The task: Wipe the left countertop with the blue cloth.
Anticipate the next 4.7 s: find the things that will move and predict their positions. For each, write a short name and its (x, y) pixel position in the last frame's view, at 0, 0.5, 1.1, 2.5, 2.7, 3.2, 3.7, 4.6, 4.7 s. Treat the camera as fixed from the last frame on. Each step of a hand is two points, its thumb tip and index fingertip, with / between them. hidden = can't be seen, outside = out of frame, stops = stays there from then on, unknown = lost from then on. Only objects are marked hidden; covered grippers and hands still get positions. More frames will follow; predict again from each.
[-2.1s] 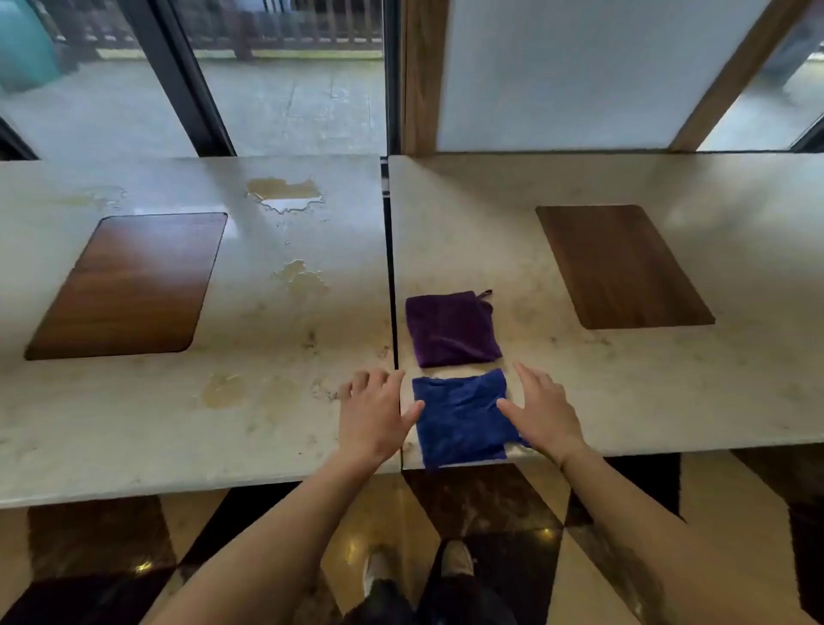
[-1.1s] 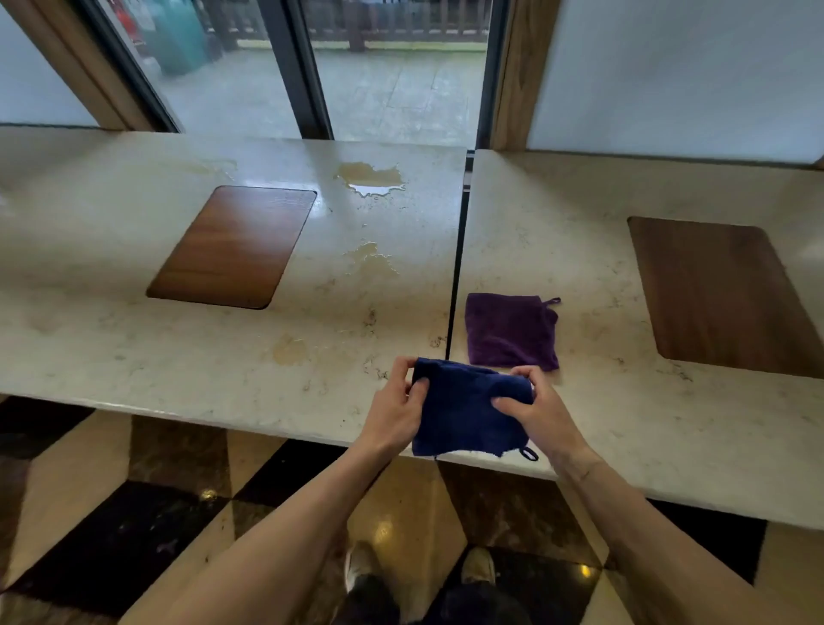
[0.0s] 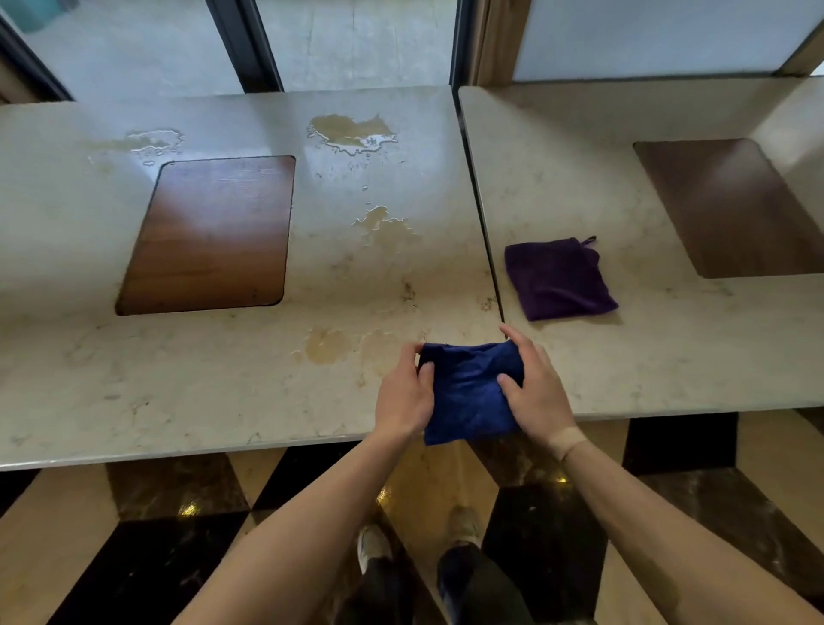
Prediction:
blue cloth: (470, 390) (468, 387) (438, 280) (394, 201) (411, 284) (382, 382) (385, 165) (355, 149) (360, 187)
left hand: (426, 358)/(428, 348) (297, 310)/(286, 302) (269, 224)/(258, 210) (267, 222)/(255, 204) (269, 226)/(258, 208) stops
right hand: (499, 374)/(501, 325) (425, 406)/(439, 366) (398, 294)/(412, 258) (370, 209)/(378, 187) (385, 294)/(394, 263) (335, 381)/(357, 348) (353, 176)/(365, 153) (335, 167)/(337, 146) (339, 199)/(343, 175)

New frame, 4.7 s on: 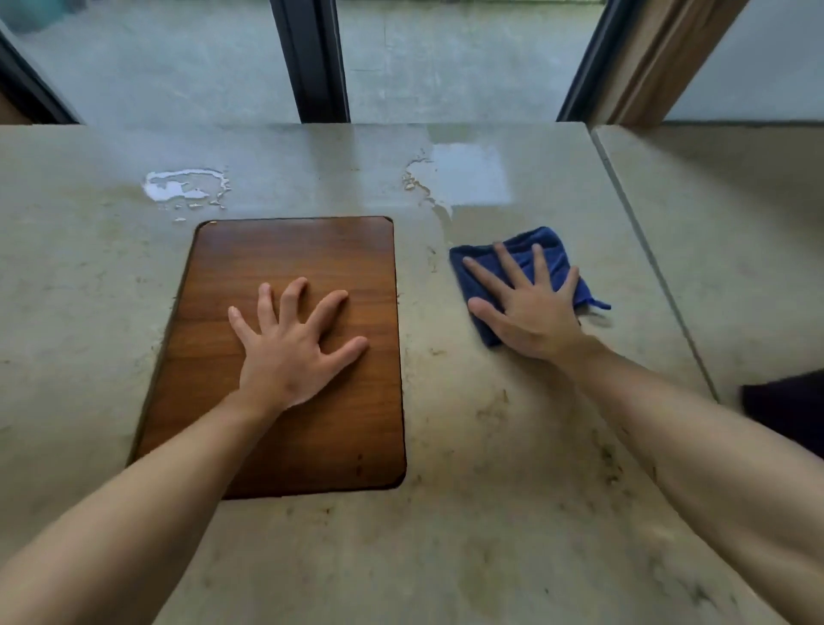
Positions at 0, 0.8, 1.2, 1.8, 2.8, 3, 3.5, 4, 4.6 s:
blue cloth: (516, 282) (518, 604) (481, 264) (411, 146) outside (361, 535) (378, 187) (316, 209) outside
left hand: (361, 339)/(340, 294) (331, 374)/(322, 321) (329, 376)/(323, 327) (331, 378)/(323, 328) (100, 345)/(96, 309) (99, 350)/(98, 312) (108, 356)/(102, 314) (105, 344)/(99, 306) (95, 350)/(97, 315)
right hand: (474, 294)/(474, 255) (438, 597)/(463, 518) (431, 267)/(444, 230) (379, 159)/(372, 137) outside (305, 543)/(322, 476) (337, 181)/(342, 156) (285, 217)/(274, 190) outside

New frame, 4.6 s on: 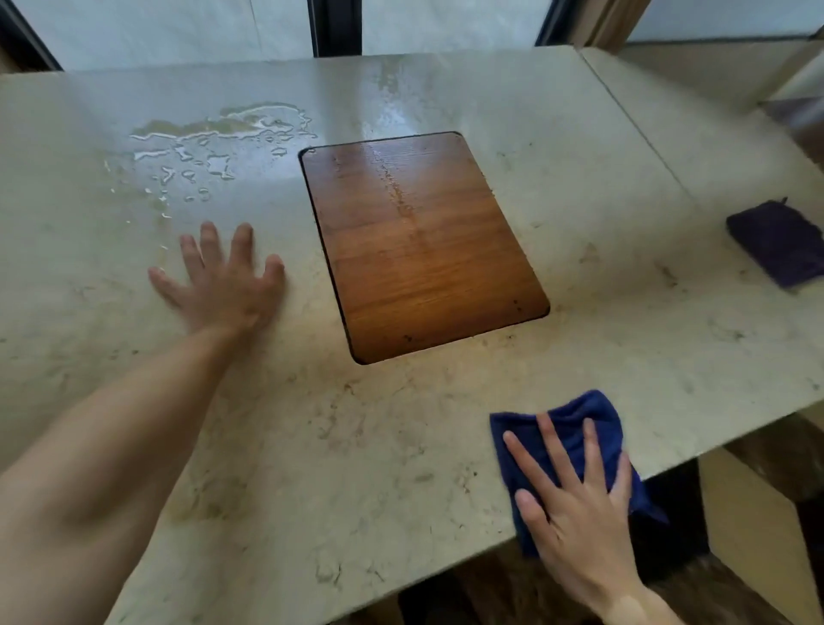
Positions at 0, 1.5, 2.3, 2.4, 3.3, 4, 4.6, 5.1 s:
blue cloth: (568, 472) (317, 89) (439, 395) (436, 395) (351, 413) (293, 98) (250, 175) (352, 475)
left hand: (270, 260)/(246, 237) (269, 266)/(240, 229) (211, 299)/(198, 265) (204, 302)/(196, 266) (196, 305)/(189, 261) (211, 321)/(200, 281) (204, 315)/(194, 270) (102, 326)/(106, 269)
right hand: (518, 490)/(509, 436) (286, 106)/(272, 82) (414, 434)/(394, 380) (415, 421)/(395, 370) (292, 391)/(310, 332) (240, 79)/(255, 59) (202, 181)/(181, 156) (302, 490)/(302, 432)

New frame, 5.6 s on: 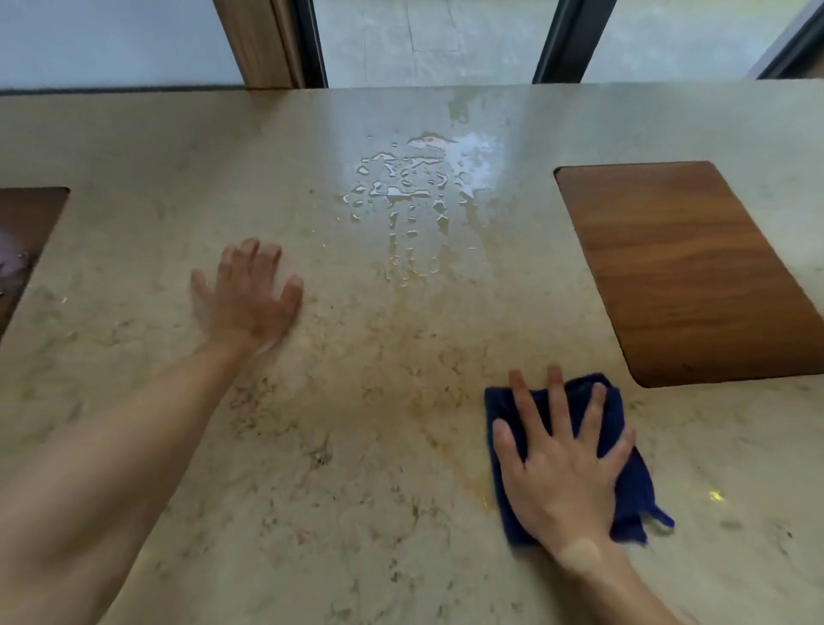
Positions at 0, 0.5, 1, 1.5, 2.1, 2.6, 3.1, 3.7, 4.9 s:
blue cloth: (568, 460) (507, 150) (435, 127) (483, 359) (501, 618) (436, 281) (393, 111) (383, 241) (362, 314)
left hand: (291, 279)/(273, 251) (293, 288)/(274, 260) (293, 287)/(274, 257) (291, 275)/(274, 247) (292, 280)/(275, 250) (290, 282)/(275, 249) (300, 299)/(280, 263) (292, 277)/(274, 246) (153, 213)/(148, 186)
right hand: (501, 422)/(518, 372) (464, 127)/(475, 109) (397, 127)/(389, 106) (438, 364)/(449, 306) (441, 546)/(502, 515) (391, 244)/(435, 218) (350, 107)/(361, 87) (334, 253)/(335, 216) (308, 270)/(346, 239)

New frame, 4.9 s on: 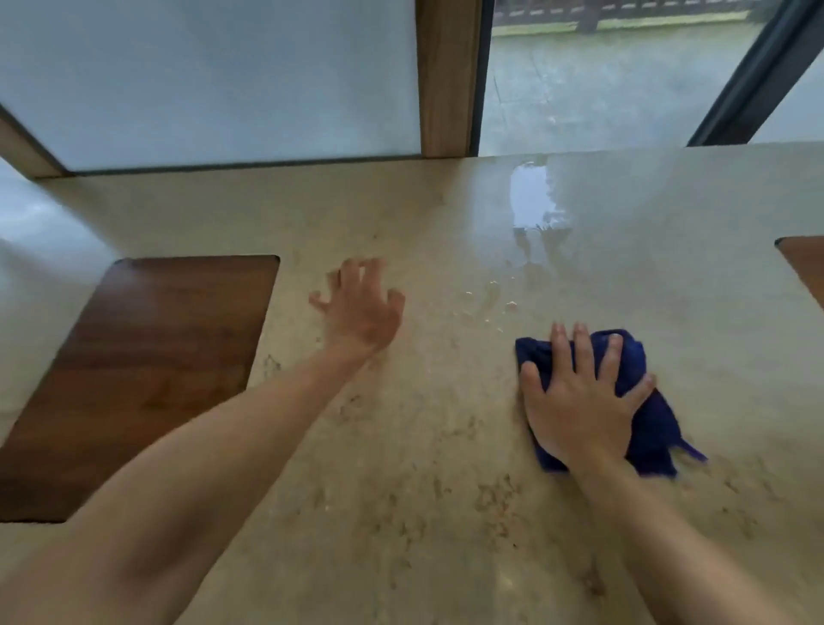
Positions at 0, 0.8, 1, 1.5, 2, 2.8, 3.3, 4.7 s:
blue cloth: (595, 402) (505, 199) (489, 255) outside outside (421, 196) (363, 356) (406, 235)
left hand: (373, 286)/(363, 258) (219, 289)/(188, 279) (222, 291)/(192, 280) (190, 368)/(176, 335) (185, 376)/(175, 343) (192, 376)/(180, 352) (186, 370)/(175, 337) (173, 403)/(175, 369)
right hand: (535, 351)/(560, 315) (463, 198)/(474, 171) (445, 259)/(451, 224) outside/(505, 540) (381, 554)/(452, 513) (374, 183)/(402, 159) (315, 360)/(323, 315) (362, 215)/(397, 198)

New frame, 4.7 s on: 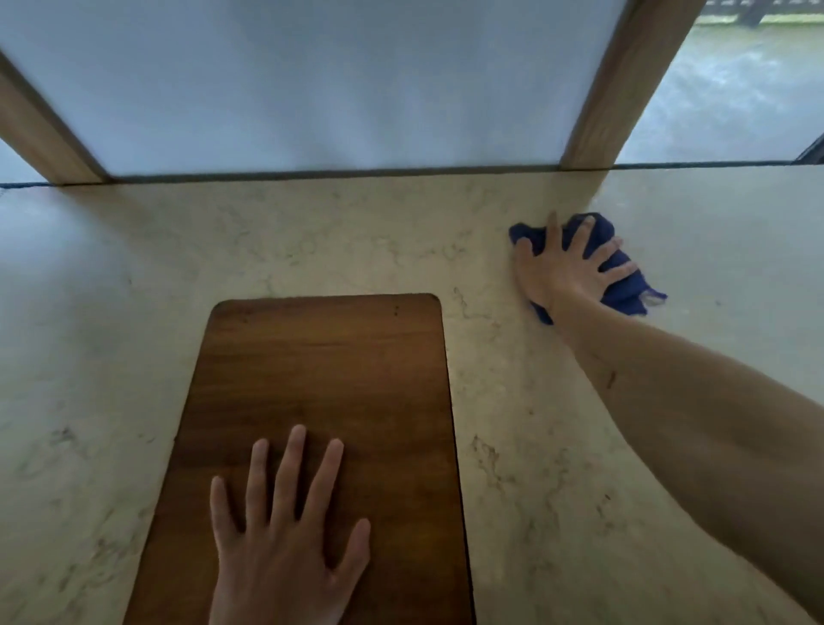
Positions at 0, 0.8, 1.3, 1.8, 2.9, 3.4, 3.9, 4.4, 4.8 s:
blue cloth: (579, 267) (516, 450) outside outside hidden hidden hidden hidden hidden
left hand: (364, 510)/(332, 450) (359, 505)/(331, 440) outside outside unknown
right hand: (526, 242)/(557, 220) (464, 494)/(437, 424) outside outside unknown

